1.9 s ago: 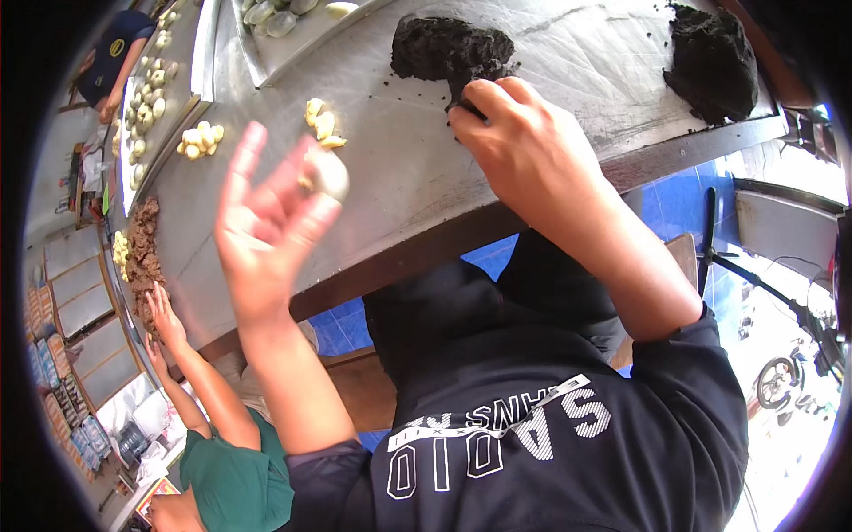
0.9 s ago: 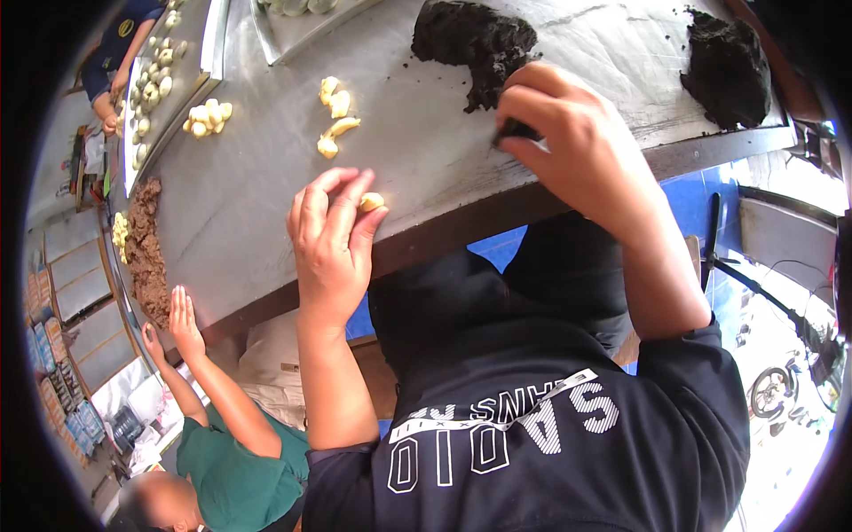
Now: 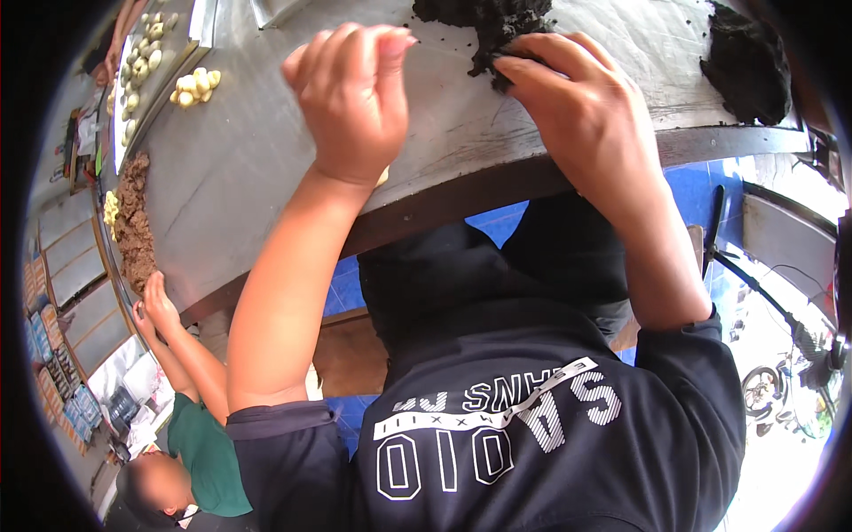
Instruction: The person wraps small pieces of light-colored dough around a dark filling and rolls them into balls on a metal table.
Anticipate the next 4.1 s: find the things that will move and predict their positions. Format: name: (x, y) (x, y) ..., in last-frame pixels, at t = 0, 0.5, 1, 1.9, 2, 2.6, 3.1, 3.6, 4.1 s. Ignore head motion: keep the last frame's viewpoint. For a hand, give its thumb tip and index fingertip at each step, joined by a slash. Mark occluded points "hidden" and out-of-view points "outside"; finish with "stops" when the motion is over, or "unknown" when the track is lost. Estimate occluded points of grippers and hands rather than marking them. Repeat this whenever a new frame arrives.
light dough piece: (383, 176) (363, 170) (378, 138) (401, 103) (407, 91) (391, 147) (407, 200) (386, 165) (410, 179)
dark filling portion: (503, 77) (515, 101) (479, 113) (420, 118) (421, 115) (410, 154) (415, 195) (388, 167) (415, 180)
left hand: (446, 85)/(449, 95) (348, 176)/(333, 169) (340, 132)/(333, 109) (363, 112)/(367, 79) (369, 114)/(375, 75) (427, 155)/(409, 127) (463, 213)/(428, 170) (356, 125)/(400, 155) (468, 190)/(426, 161)
right hand: (523, 95)/(510, 60) (529, 116)/(515, 96) (489, 145)/(468, 107) (449, 144)/(427, 116) (445, 144)/(423, 120) (451, 171)/(435, 147) (420, 177)/(387, 133) (521, 121)/(511, 104) (460, 179)/(426, 112)

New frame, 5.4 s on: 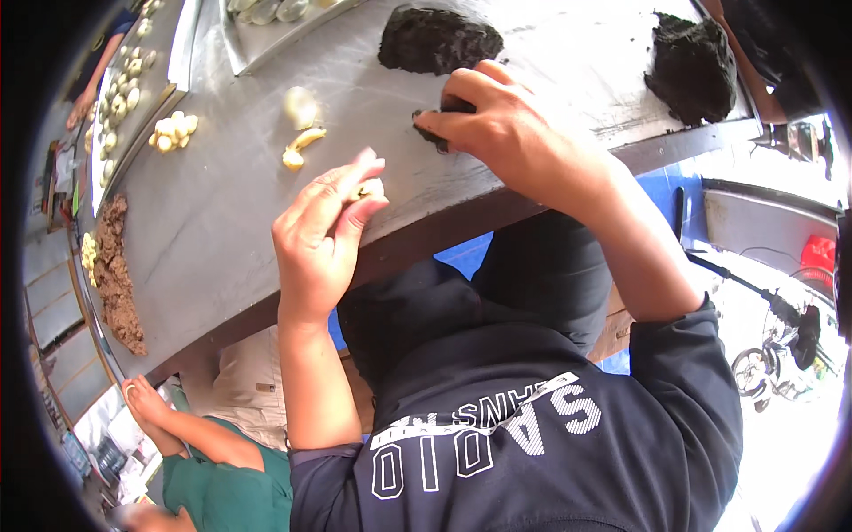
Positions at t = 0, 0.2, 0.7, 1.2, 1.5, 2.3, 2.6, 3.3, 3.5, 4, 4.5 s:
light dough piece: (361, 194) (383, 189) (369, 212) (367, 208) (363, 213) (342, 210) hidden hidden hidden hidden hidden
light dough piece: (301, 146) (301, 146) (301, 146) (301, 146) (301, 146) (301, 146) (301, 146) (305, 184) (330, 208) (316, 200) (321, 202)
dark filling portion: (443, 120) (464, 112) (516, 108) (476, 134) (468, 128) (479, 92) (490, 126) (504, 131) (499, 105) (491, 107) (492, 107)
left hand: (374, 202)/(368, 151) (376, 188)/(373, 134) (362, 209)/(352, 167) (362, 224)/(355, 208) (362, 191)/(348, 190) (369, 233)/(337, 192) (400, 202)/(376, 141) (306, 188)/(294, 170) (346, 222)/(327, 203) (319, 208)/(300, 179) (326, 207)/(316, 198)
right hand: (466, 140)/(436, 124) (477, 150)/(460, 112) (544, 120)/(524, 98) (491, 148)/(472, 121) (487, 155)/(467, 139) (491, 113)/(473, 88) (481, 133)/(475, 105) (518, 141)/(511, 121) (508, 119)/(493, 100) (504, 126)/(485, 104) (499, 128)/(482, 105)

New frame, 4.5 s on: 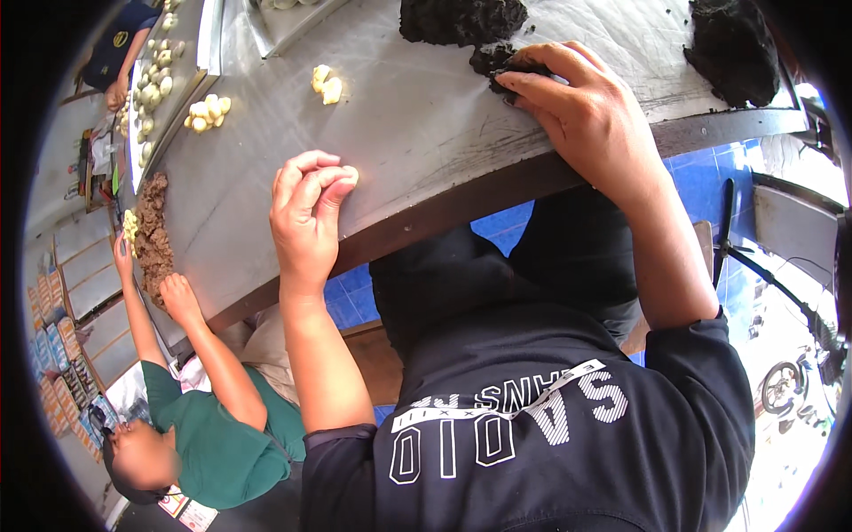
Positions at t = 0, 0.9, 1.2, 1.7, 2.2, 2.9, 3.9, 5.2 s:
light dough piece: (349, 174) (350, 181) (351, 183) (376, 137) (387, 156) (377, 175) (368, 174) (354, 194)
dark filling portion: (515, 77) (490, 82) (534, 107) (418, 142) (396, 178) (374, 178) (388, 177) hidden
left hand: (354, 179)/(344, 170) (397, 61)/(388, 67) (331, 177)/(322, 163) (337, 140)/(332, 115) (438, 170)/(397, 148) (345, 145)/(385, 149) (383, 147)/(389, 167) (397, 193)/(394, 204)
right hand: (524, 99)/(504, 75) (501, 103)/(489, 80) (537, 122)/(530, 93) (443, 160)/(418, 123) (429, 206)/(417, 188) (598, 88)/(582, 66) (521, 97)/(517, 87) (520, 4)/outside

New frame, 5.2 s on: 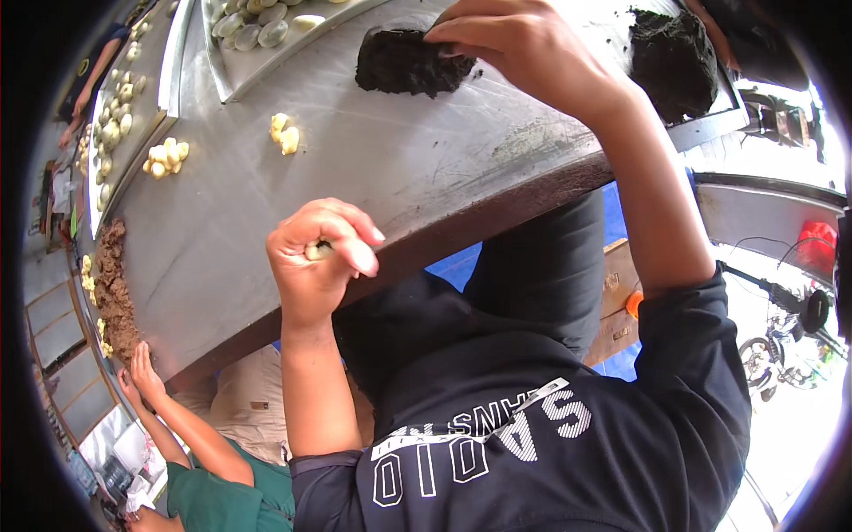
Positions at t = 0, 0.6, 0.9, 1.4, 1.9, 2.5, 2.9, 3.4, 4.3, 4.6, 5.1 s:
light dough piece: (317, 249) (355, 208) (350, 235) (345, 237) (344, 234) (344, 241) hidden hidden hidden hidden hidden
light dough piece: (278, 125) (278, 125) (278, 125) (278, 125) (278, 125) (278, 125) (276, 136) (322, 226) (326, 222) (328, 220) (335, 219)
dark filling portion: (453, 64) (429, 122) (433, 154) (438, 150) (425, 147) (467, 139) (459, 136) (450, 132) (446, 127) (470, 150) (401, 198)
left hand: (359, 247)/(354, 255) (348, 208)/(338, 160) (346, 231)/(341, 183) (351, 237)/(334, 201) (335, 202)/(332, 203) (347, 239)/(337, 224) (266, 134)/(261, 121) (320, 231)/(317, 203) (347, 117)/(343, 136) (295, 156)/(289, 149) (305, 211)/(289, 189)
right hand: (466, 50)/(433, 39) (450, 120)/(424, 110) (463, 163)/(438, 152) (470, 164)/(439, 151) (452, 164)/(437, 152) (482, 152)/(456, 134) (390, 213)/(389, 211) (465, 146)/(462, 129) (465, 151)/(447, 126) (457, 167)/(461, 143) (426, 221)/(403, 187)

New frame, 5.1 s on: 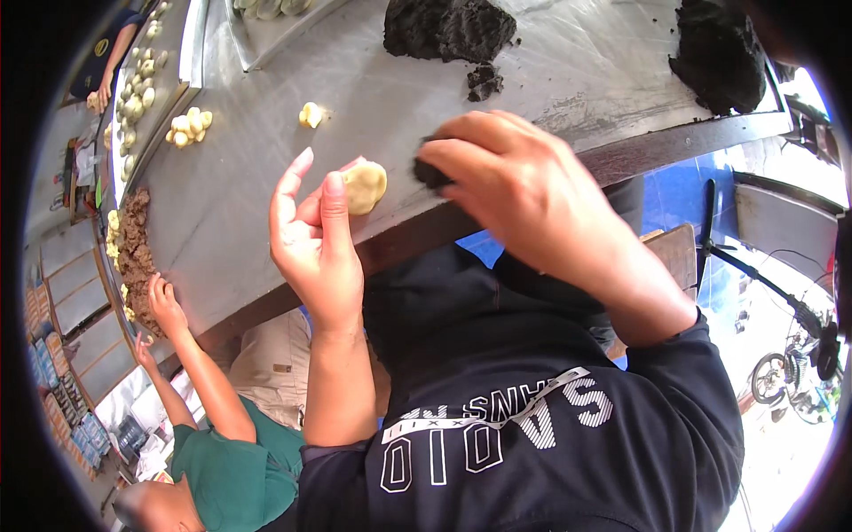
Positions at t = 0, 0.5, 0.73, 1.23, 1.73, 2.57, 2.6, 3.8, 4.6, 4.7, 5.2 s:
light dough piece: (362, 186) (359, 192) (389, 216) (372, 189) (356, 212) (346, 209) (341, 209) (372, 210) (370, 205) (379, 206) (362, 202)
dark filling portion: (433, 166) (376, 196) (392, 217) (371, 191) hidden hidden hidden hidden hidden hidden hidden
dark filling portion: hidden hidden hidden hidden hidden (447, 57) (445, 58) (502, 100) (481, 80) (507, 91) (442, 103)
left hand: (330, 176)/(315, 154) (402, 181)/(382, 168) (457, 254)/(406, 196) (349, 190)/(388, 175) (347, 184)/(362, 209) (401, 202)/(382, 218) (390, 196)/(380, 220) (384, 210)/(361, 160) (367, 158)/(348, 166) (373, 146)/(352, 158) (383, 226)/(331, 166)
right hand: (460, 193)/(435, 155) (416, 222)/(399, 203) (421, 214)/(386, 174) (502, 94)/(482, 71) (513, 71)/(490, 60) (467, 71)/(444, 58) (463, 76)/(440, 62) (514, 132)/(477, 102) (522, 79)/(488, 59) (533, 106)/(495, 90) (478, 118)/(450, 95)

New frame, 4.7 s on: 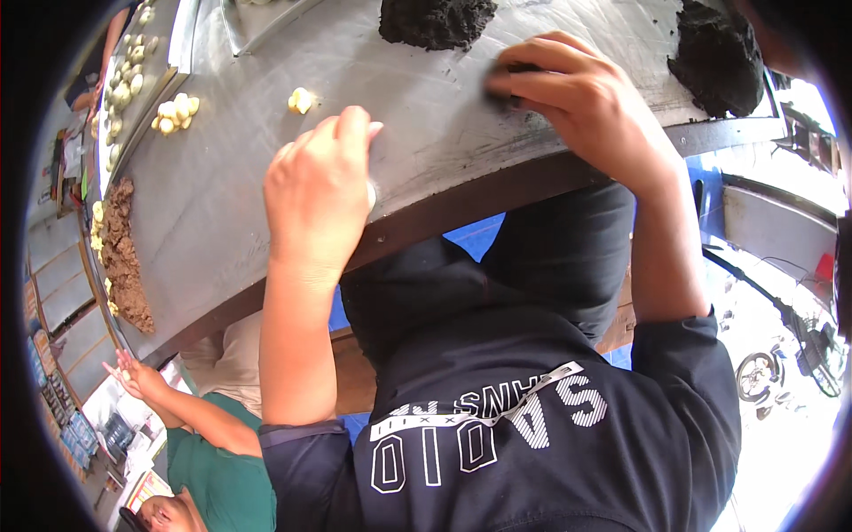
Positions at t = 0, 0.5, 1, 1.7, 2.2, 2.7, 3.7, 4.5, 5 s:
light dough piece: (370, 196) (353, 191) (347, 188) (281, 44) hidden hidden hidden hidden hidden
light dough piece: (302, 101) (302, 101) (302, 101) (302, 101) (318, 157) (327, 184) hidden (363, 117) (371, 197)
dark filling portion: (507, 84) (441, 91) (485, 78) (498, 105) (473, 77) (476, 81) (472, 67) (385, 129) (385, 195)
left hand: (366, 135)/(344, 146) (374, 216)/(323, 153) (373, 192)/(332, 143) (235, 135)/(210, 93) (326, 160)/(316, 139) (337, 194)/(326, 164) (416, 61)/(400, 74) (329, 135)/(322, 102) (440, 203)/(394, 163)
right hand: (532, 100)/(495, 82) (478, 109)/(450, 85) (515, 95)/(483, 70) (503, 140)/(495, 118) (485, 127)/(477, 110) (487, 128)/(479, 101) (482, 113)/(490, 106) (404, 154)/(396, 124) (425, 195)/(390, 163)

